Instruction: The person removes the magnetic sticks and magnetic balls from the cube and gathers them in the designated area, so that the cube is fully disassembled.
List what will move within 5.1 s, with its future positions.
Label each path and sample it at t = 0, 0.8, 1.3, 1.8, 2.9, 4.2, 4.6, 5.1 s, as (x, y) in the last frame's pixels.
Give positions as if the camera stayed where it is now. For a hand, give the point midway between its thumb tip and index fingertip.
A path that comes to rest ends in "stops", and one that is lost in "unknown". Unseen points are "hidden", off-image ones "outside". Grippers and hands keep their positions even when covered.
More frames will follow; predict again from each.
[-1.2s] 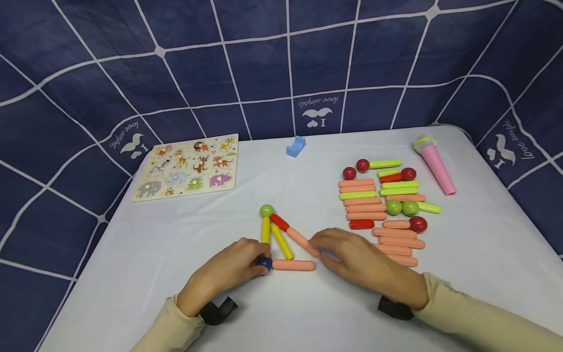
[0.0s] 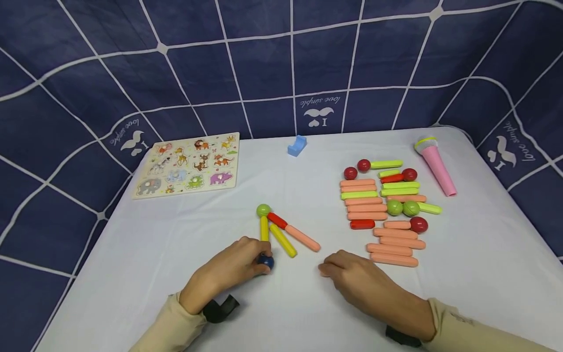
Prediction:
long salmon magnetic stick: (323, 273) (381, 265) (391, 267) (406, 269) stops
yellow magnetic stick: (283, 241) (283, 241) (283, 241) (282, 241) (333, 273) (391, 276) hidden hidden
long salmon magnetic stick: (303, 238) (303, 238) (303, 238) (303, 238) (303, 238) (303, 238) (303, 238) (291, 233)
left hand: (267, 271) (267, 270) (267, 270) (267, 271) (267, 270) (269, 269) (267, 257) (254, 211)
right hand: (323, 277) (381, 272) (376, 273) (291, 252) (340, 277) (401, 288) (346, 261) (298, 238)

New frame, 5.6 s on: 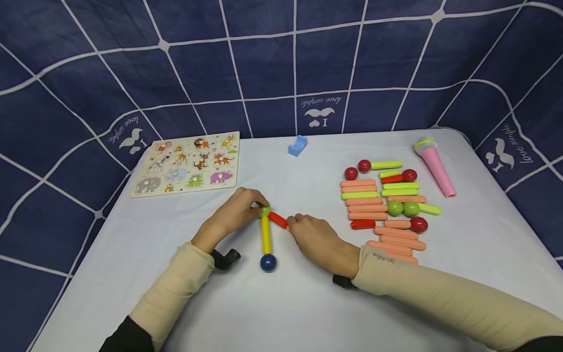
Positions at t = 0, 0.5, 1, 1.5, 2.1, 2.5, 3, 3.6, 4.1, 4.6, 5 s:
long salmon magnetic stick: (290, 229) (298, 234) (360, 255) (396, 278) (390, 278) (394, 279) (400, 281) stops
short red magnetic stick: (278, 220) (278, 220) (278, 220) (278, 220) (280, 218) (283, 222) (279, 221) (320, 242) (382, 291) (382, 290) hidden
dark blue magnetic ball: (268, 262) (268, 262) (268, 262) (268, 262) (282, 260) (283, 264) (284, 264) (292, 262) (305, 252) (315, 246) (318, 243)
yellow magnetic stick: (267, 236) (267, 236) (267, 236) (267, 236) (274, 234) (275, 238) (275, 239) (279, 237) (284, 235) (288, 244) (290, 244)
green magnetic ball: (265, 211) (265, 211) (265, 211) (266, 211) (265, 212) (267, 215) (267, 215) (268, 216) (263, 221) (261, 240) (262, 243)
left hand: (261, 209) (261, 209) (261, 210) (261, 210) (262, 211) (263, 214) (263, 214) (263, 216) (260, 224) (259, 244) (261, 251)
right hand: (290, 233) (299, 239) (350, 262) (379, 284) (387, 293) (321, 244) (276, 224) (318, 247) (382, 300) (388, 309) (349, 266)

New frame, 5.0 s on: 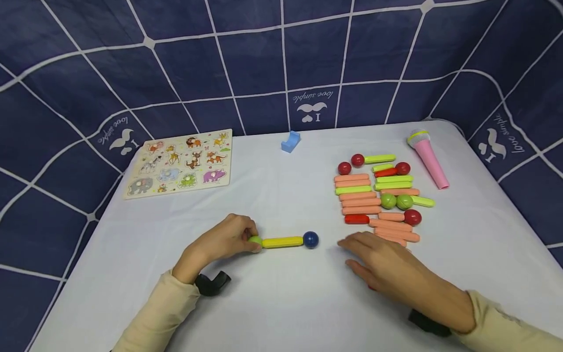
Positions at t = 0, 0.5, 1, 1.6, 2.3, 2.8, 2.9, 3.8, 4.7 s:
dark blue magnetic ball: (311, 240) (309, 240) (307, 240) (374, 220) (432, 209) (425, 209) stops
yellow magnetic stick: (282, 242) (281, 242) (283, 244) (284, 243) (284, 243) (283, 243) (283, 242) (328, 247) (443, 230)
right hand: (341, 262) (301, 245) (304, 247) (368, 226) (430, 211) (331, 223) (303, 233) (330, 252) (441, 234)

